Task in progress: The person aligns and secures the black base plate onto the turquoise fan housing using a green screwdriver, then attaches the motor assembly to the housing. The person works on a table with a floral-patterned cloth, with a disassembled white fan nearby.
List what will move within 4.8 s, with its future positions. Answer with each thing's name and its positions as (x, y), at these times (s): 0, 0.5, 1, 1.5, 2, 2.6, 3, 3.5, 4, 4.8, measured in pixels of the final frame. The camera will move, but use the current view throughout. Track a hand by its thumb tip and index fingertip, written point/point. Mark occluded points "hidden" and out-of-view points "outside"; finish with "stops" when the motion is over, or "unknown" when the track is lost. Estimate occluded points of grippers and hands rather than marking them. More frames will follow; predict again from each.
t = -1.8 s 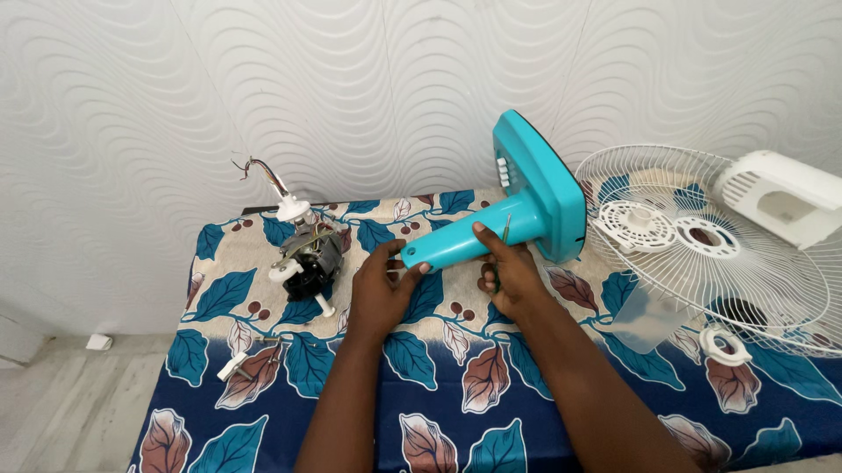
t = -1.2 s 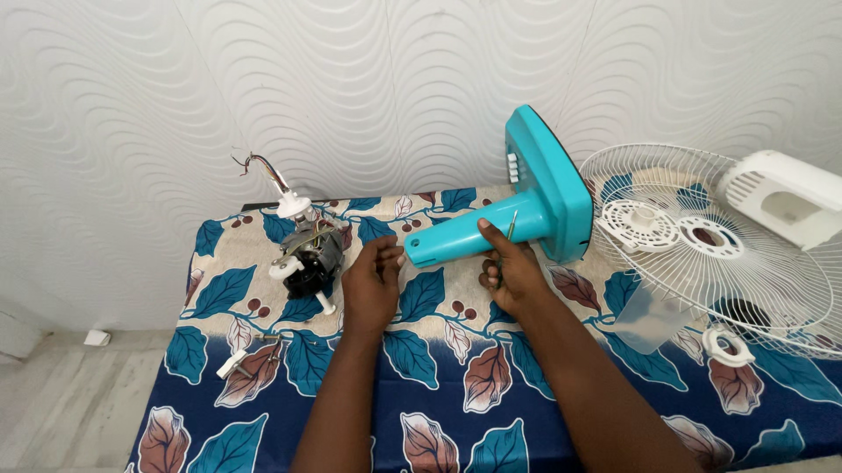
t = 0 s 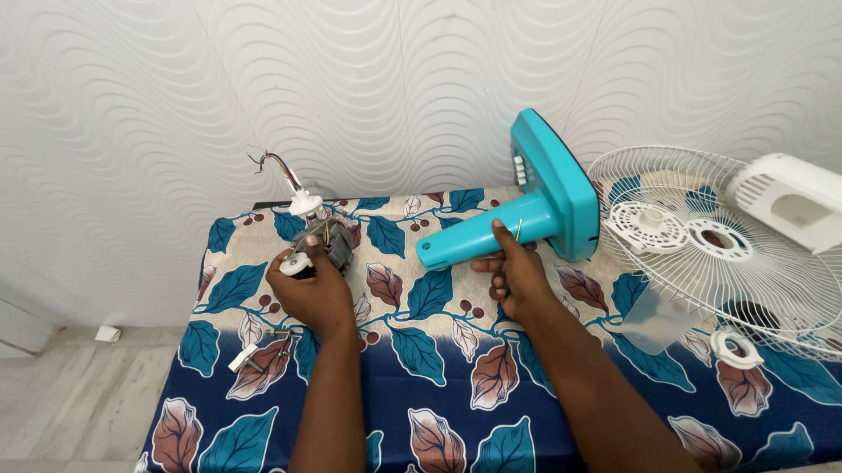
fan motor assembly with white bracket: (325, 246) (328, 243) (373, 241) (396, 251) (415, 256) (395, 263) (382, 265) (348, 264) (338, 256) (329, 253)
green screwdriver: (516, 236) (505, 241) (464, 267) (454, 271) (465, 264) (486, 258) (477, 257) (430, 292) (468, 253) (508, 245)
left hand: (313, 237)/(289, 253) (300, 241)/(290, 250) (324, 235)/(339, 230) (351, 234)/(357, 231) (375, 240)/(381, 227) (363, 235)/(369, 235) (359, 231)/(360, 235) (340, 229)/(345, 234) (331, 216)/(324, 232) (381, 252)/(378, 224)
right hand: (497, 223)/(496, 239) (484, 232)/(481, 265) (426, 266)/(429, 241) (418, 274)/(445, 214) (425, 270)/(439, 229) (453, 245)/(442, 246) (437, 267)/(435, 270) (406, 307)/(392, 291) (439, 259)/(442, 279) (475, 241)/(480, 246)

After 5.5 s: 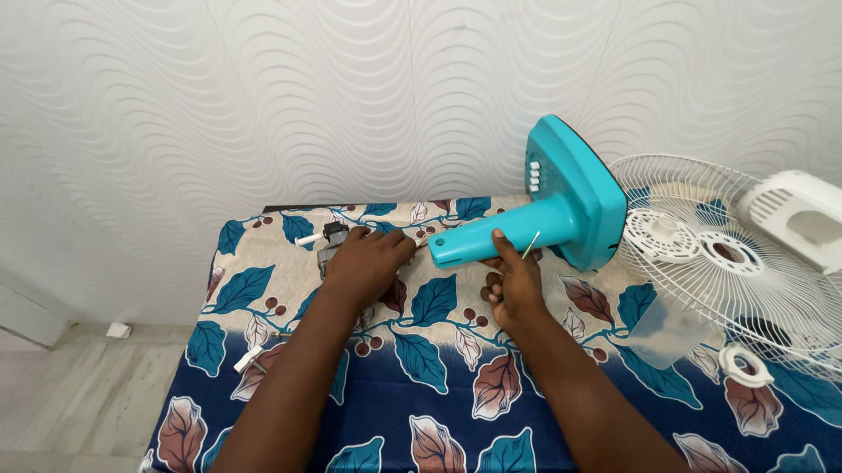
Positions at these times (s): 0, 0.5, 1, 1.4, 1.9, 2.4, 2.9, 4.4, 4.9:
turquoise fan housing: (553, 219) (553, 220) (555, 219) (550, 218) (544, 221) (535, 228) (536, 230) (515, 226) (515, 226)
fan motor assembly with white bracket: (337, 250) (320, 254) (338, 258) (333, 256) (331, 256) (325, 256) (324, 254) (318, 252) (316, 252)
green screwdriver: (528, 250) (527, 249) (529, 248) (526, 247) (522, 249) (510, 254) (509, 255) (495, 251) (499, 252)
left hand: (397, 266)/(406, 251) (381, 266)/(405, 237) (408, 275)/(423, 265) (414, 286)/(405, 275) (405, 287)/(393, 249) (403, 278)/(390, 237) (407, 277)/(391, 234) (405, 288)/(384, 236) (404, 286)/(383, 233)
right hand: (498, 234)/(498, 237) (498, 234)/(498, 237) (501, 233)/(500, 235) (497, 234)/(497, 236) (486, 237)/(491, 240) (474, 242)/(481, 244) (473, 241)/(481, 241) (459, 238)/(458, 246) (459, 237)/(469, 238)

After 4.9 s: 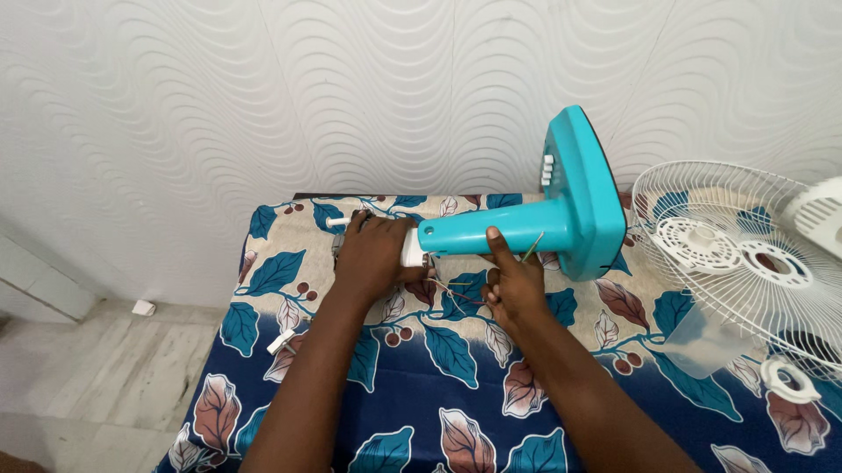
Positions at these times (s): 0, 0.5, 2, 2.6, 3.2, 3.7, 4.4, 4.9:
turquoise fan housing: (555, 223) (555, 224) (556, 228) (557, 225) (557, 223) (561, 223) (582, 222) (581, 221)
green screwdriver: (531, 250) (530, 251) (532, 251) (533, 250) (531, 250) (533, 249) (555, 245) (553, 244)
left hand: (432, 278)/(414, 224) (432, 277)/(412, 226) (429, 273)/(411, 224) (430, 279)/(414, 226) (416, 279)/(412, 225) (423, 271)/(410, 221) stops
right hand: (492, 232)/(500, 234) (493, 233)/(500, 235) (495, 234)/(499, 237) (496, 232)/(500, 235) (494, 233)/(505, 232) (495, 230)/(504, 232) (515, 227)/(517, 232) (512, 229)/(520, 230)

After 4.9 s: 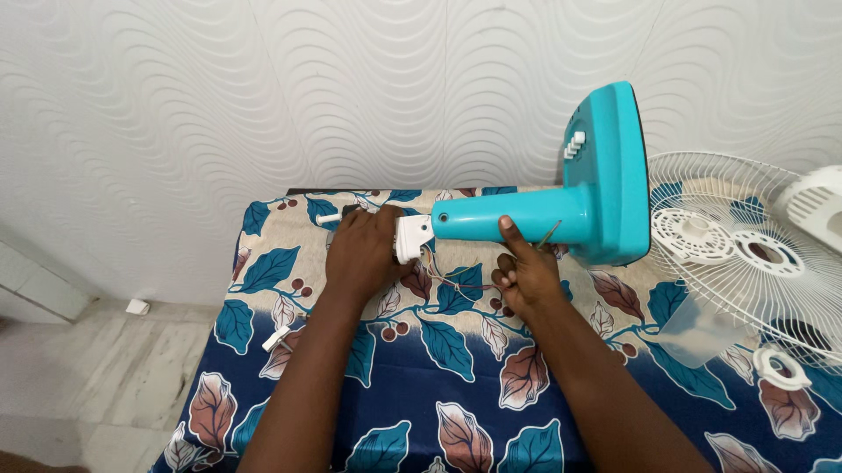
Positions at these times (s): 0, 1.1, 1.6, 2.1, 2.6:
turquoise fan housing: (574, 214) (553, 213) stops
green screwdriver: (546, 238) (528, 240) stops
right hand: (505, 223)/(514, 224) (484, 229)/(495, 234) stops

